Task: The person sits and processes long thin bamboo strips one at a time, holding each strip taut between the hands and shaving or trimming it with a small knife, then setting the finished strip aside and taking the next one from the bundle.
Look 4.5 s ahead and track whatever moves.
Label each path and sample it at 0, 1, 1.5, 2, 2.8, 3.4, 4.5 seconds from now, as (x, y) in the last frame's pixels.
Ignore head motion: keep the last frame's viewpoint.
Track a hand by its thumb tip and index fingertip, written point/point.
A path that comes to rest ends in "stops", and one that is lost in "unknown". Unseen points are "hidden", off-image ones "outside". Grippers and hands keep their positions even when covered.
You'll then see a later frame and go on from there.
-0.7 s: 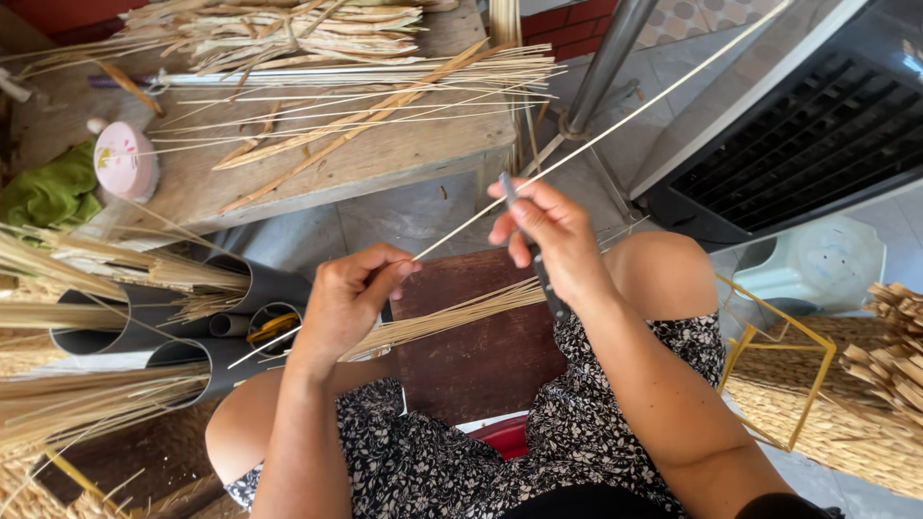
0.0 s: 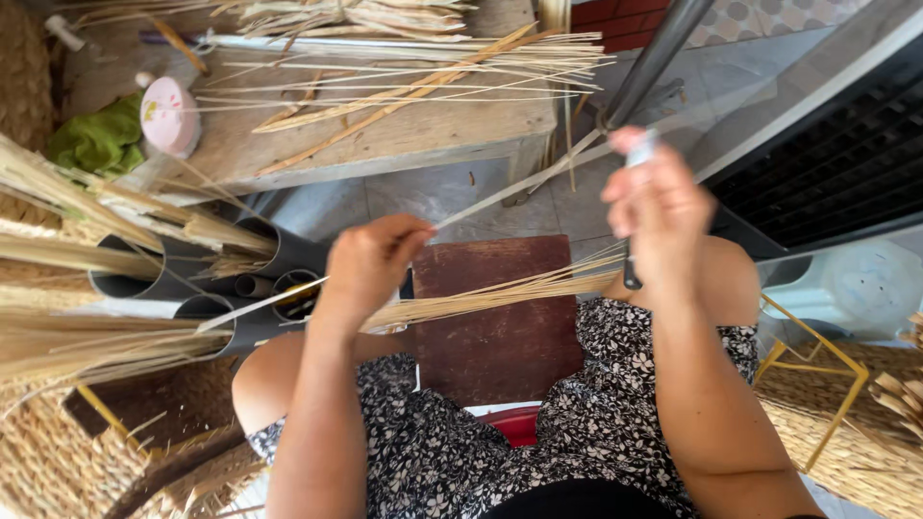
small black-handled knife: (635, 216) (522, 129) (511, 218) (572, 194) (589, 173) (505, 215) (661, 136)
thin bamboo strip: (487, 202) (419, 87) hidden hidden hidden hidden hidden
thin bamboo strip: hidden hidden hidden hidden (534, 217) (516, 106) (538, 137)
left hand: (423, 232)/(426, 227) (491, 239)/(484, 234) (532, 229)/(515, 218) (484, 283)/(479, 277) (475, 257)/(473, 251) (431, 194)/(427, 193) (346, 247)/(345, 242)
right hand: (640, 171)/(628, 149) (444, 40)/(429, 40) (502, 162)/(488, 173) (570, 137)/(567, 161) (587, 114)/(574, 139) (498, 210)/(473, 176) (667, 92)/(662, 55)

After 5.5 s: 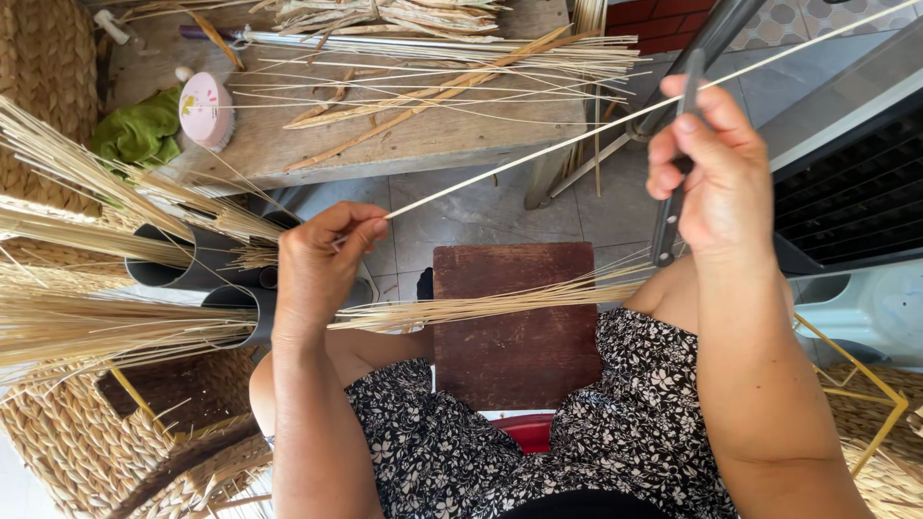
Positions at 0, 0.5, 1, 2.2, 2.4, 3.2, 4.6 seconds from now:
small black-handled knife: (679, 159) (564, 223) (583, 207) (561, 279) (533, 277) (547, 249) (562, 248)
thin bamboo strip: (632, 117) (576, 139) (550, 157) (329, 170) (362, 200) (568, 177) (518, 208)
left hand: (385, 223)/(383, 212) (462, 249)/(460, 232) (448, 233)/(461, 229) (396, 190)/(396, 174) (453, 204)/(456, 190) (482, 234)/(486, 228) (472, 238)/(473, 228)
right hand: (684, 119)/(672, 88) (548, 188)/(528, 163) (571, 170)/(551, 142) (531, 243)/(499, 232) (510, 244)/(485, 202) (532, 211)/(510, 190) (540, 218)/(519, 183)

